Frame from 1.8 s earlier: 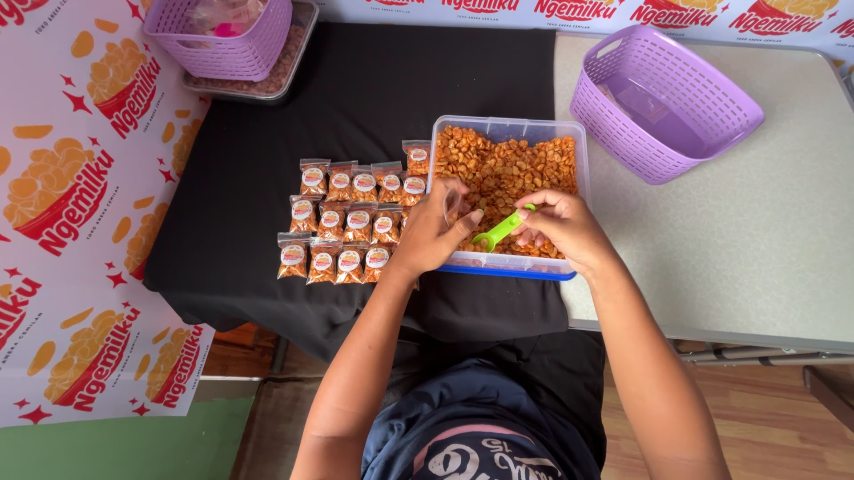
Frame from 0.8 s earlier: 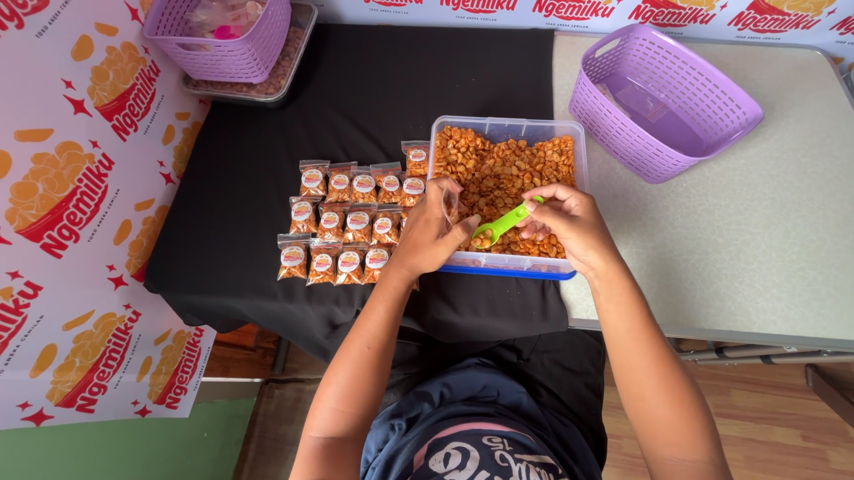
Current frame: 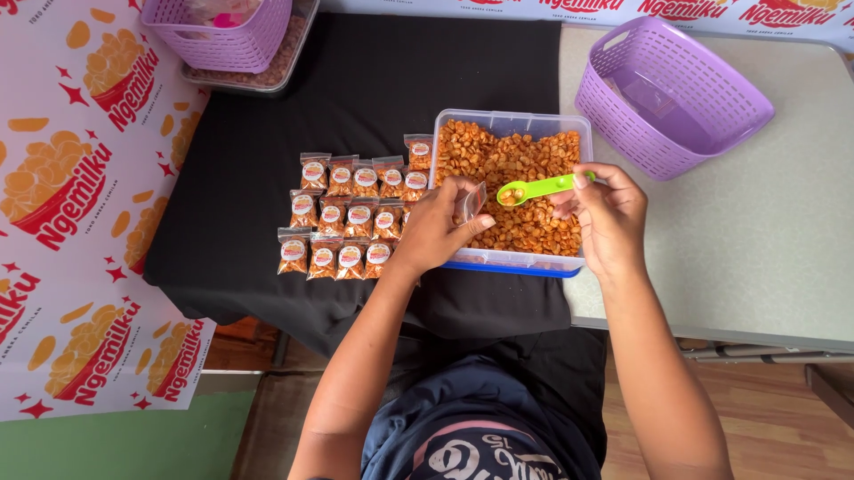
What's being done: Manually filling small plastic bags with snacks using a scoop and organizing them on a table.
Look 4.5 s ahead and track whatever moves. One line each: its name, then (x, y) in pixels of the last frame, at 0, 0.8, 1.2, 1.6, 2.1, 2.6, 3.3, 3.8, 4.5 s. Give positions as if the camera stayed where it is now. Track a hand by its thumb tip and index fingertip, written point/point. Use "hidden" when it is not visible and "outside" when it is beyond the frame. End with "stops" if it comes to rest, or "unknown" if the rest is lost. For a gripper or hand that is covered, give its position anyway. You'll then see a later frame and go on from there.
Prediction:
green plastic measuring scoop: (540, 188) (506, 195) (493, 194) (492, 195) (492, 198) (490, 203) (481, 212) stops
right hand: (579, 179)/(576, 167) (519, 192)/(524, 178) (506, 201)/(506, 181) (508, 198)/(503, 184) (514, 196)/(509, 186) (512, 198)/(505, 194) (503, 210)/(495, 204) (506, 209)/(496, 204) (504, 212)/(488, 208)

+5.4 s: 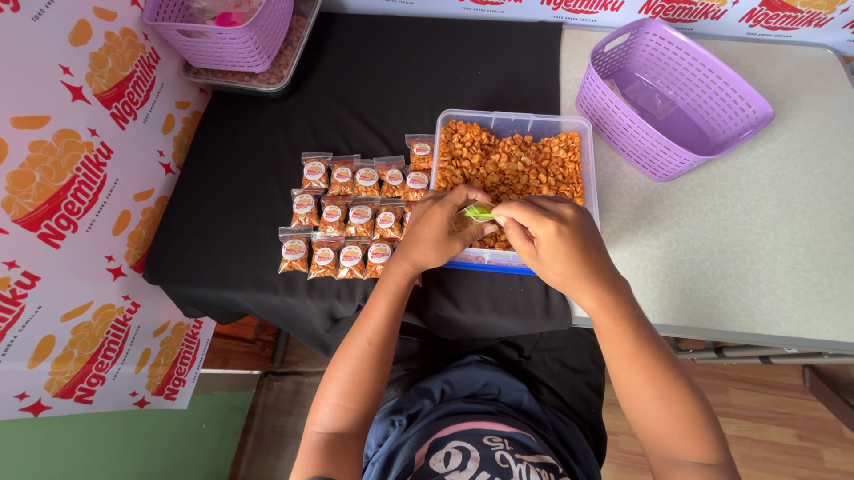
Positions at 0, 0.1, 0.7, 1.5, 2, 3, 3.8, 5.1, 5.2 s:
green plastic measuring scoop: (482, 213) (482, 213) (498, 199) (514, 203) (516, 204) (514, 208) (516, 208) (506, 215) (506, 216)
small clear plastic bag: (470, 219) (470, 219) (471, 211) (468, 206) (469, 207) (464, 199) (468, 199) (454, 179) (455, 179)
left hand: (491, 231)/(487, 201) (490, 229)/(488, 201) (492, 230)/(483, 196) (488, 230)/(466, 190) (484, 226)/(460, 196) (487, 208)/(475, 178) (492, 216)/(475, 168) (478, 188)/(464, 143) (475, 189)/(464, 147)
right hand: (509, 215)/(494, 218) (508, 214)/(494, 218) (520, 198)/(514, 191) (535, 200)/(531, 190) (539, 200)/(535, 189) (537, 207)/(530, 193) (536, 207)/(530, 193) (523, 211)/(516, 207) (527, 211)/(518, 206)

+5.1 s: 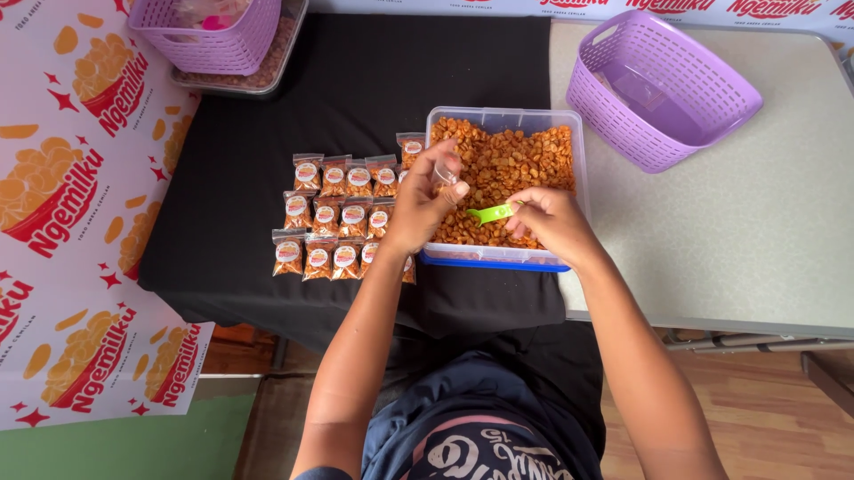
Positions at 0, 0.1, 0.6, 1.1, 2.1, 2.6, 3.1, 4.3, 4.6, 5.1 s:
green plastic measuring scoop: (496, 212) (497, 212) (508, 203) (521, 182) (502, 180) (464, 188) (482, 188) (499, 184) (533, 168) (506, 204)
small clear plastic bag: (443, 177) (445, 178) (466, 182) (468, 184) (470, 188) (458, 196) (464, 200) (468, 199) (468, 193) (460, 187)
left hand: (467, 186)/(452, 141) (465, 186)/(452, 145) (490, 201)/(475, 159) (493, 204)/(474, 162) (491, 208)/(476, 168) (488, 209)/(475, 163) (488, 212)/(478, 180) (484, 219)/(478, 182) (480, 210)/(473, 176) (475, 198)/(466, 154)
right hand: (513, 207)/(506, 204) (517, 207)/(508, 202) (530, 197)/(522, 191) (556, 181)/(549, 170) (534, 177)/(526, 166) (488, 189)/(470, 175) (510, 177)/(495, 172) (529, 178)/(515, 172) (569, 177)/(561, 162) (533, 201)/(522, 193)

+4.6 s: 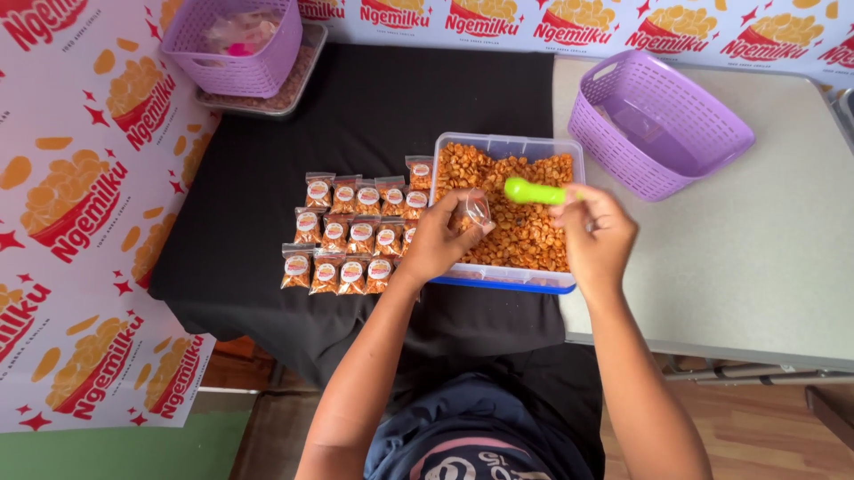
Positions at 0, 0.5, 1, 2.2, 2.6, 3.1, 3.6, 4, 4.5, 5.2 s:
green plastic measuring scoop: (536, 193) (510, 227) (500, 242) (504, 244) (530, 199) (514, 190) (487, 201) (486, 198) (519, 216) (493, 244)
small clear plastic bag: (474, 215) (467, 209) (467, 203) (465, 206) (466, 206) (466, 209) (468, 215) (468, 215) (465, 205) (453, 203)
left hand: (485, 232)/(480, 199) (480, 220)/(473, 178) (481, 217)/(470, 188) (489, 221)/(472, 188) (490, 224)/(472, 190) (489, 229)/(473, 194) (478, 229)/(479, 179) (482, 232)/(478, 190) (482, 219)/(478, 188) (474, 208)/(469, 195)
right hand: (571, 203)/(563, 189) (536, 225)/(525, 217) (523, 230)/(514, 227) (531, 224)/(523, 224) (571, 189)/(562, 184) (551, 183)/(544, 175) (512, 190)/(497, 184) (518, 195)/(505, 190) (553, 213)/(545, 204) (519, 234)/(509, 231)

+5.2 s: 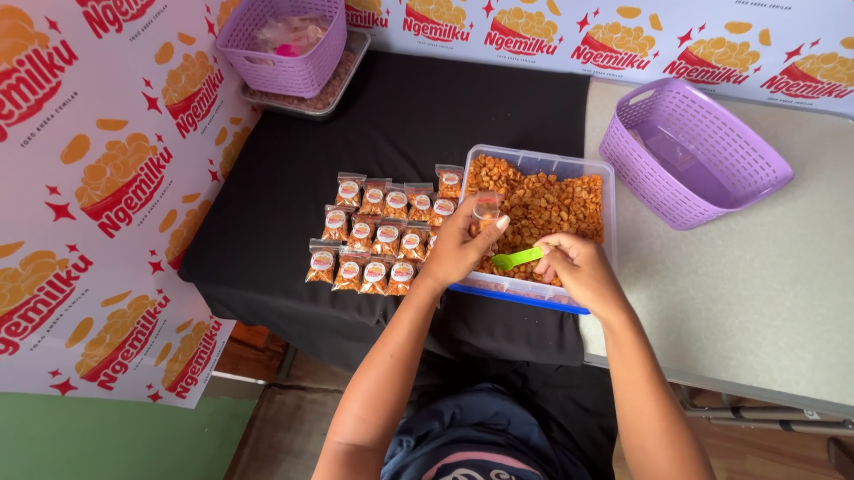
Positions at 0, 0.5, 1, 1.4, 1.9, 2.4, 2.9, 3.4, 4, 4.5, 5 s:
green plastic measuring scoop: (519, 257) (526, 260) (531, 252) (543, 239) (553, 232) (562, 201) (538, 206) (524, 213) (516, 216) (512, 223) (513, 226)
small clear plastic bag: (484, 213) (483, 214) (482, 217) (486, 214) (492, 218) (492, 222) (495, 221) (494, 224) (493, 223) (491, 229) (491, 232)
left hand: (505, 219)/(500, 206) (504, 219)/(492, 205) (502, 219)/(484, 201) (505, 222)/(492, 204) (513, 233)/(502, 217) (513, 237)/(501, 212) (512, 238)/(499, 211) (515, 239)/(501, 213) (516, 241)/(503, 215) stops
right hand: (546, 250)/(536, 245) (552, 245)/(539, 243) (562, 239)/(552, 235) (578, 229)/(568, 223) (592, 228)/(584, 218) (615, 198)/(604, 183) (582, 200)/(573, 188) (560, 213)/(551, 201) (548, 215)/(535, 200) (542, 220)/(524, 211) (546, 223)/(524, 217)

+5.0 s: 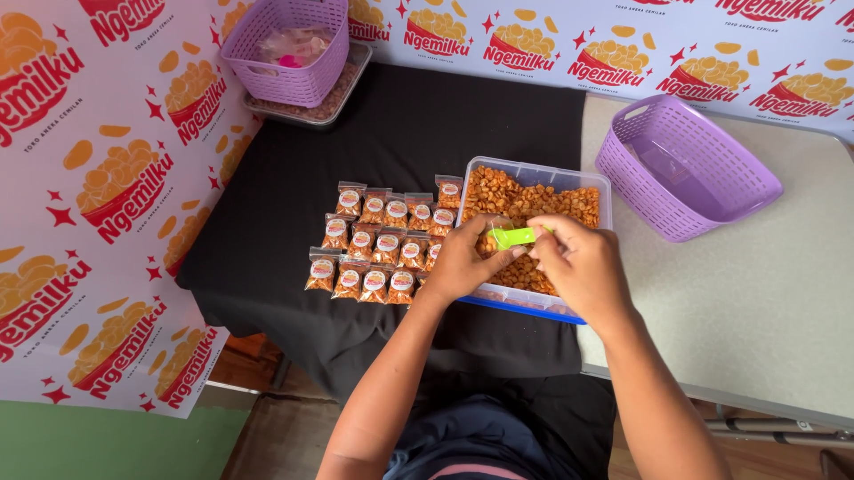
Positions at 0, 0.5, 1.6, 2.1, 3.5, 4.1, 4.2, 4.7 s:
green plastic measuring scoop: (514, 236) (517, 236) (520, 242) (516, 244) (510, 247) (562, 220) (554, 228) (547, 243)
left hand: (520, 256)/(508, 224) (520, 258)/(508, 229) (523, 266)/(512, 244) (521, 267)/(514, 241) (523, 263)/(512, 240) (517, 250)/(503, 229) (515, 247)/(503, 231) (516, 243)/(496, 215)
right hand: (546, 234)/(524, 228) (549, 233)/(529, 225) (550, 240)/(535, 236) (545, 245)/(531, 238) (535, 248)/(521, 244) (604, 224)/(594, 212) (590, 229)/(580, 218) (567, 241)/(556, 235)

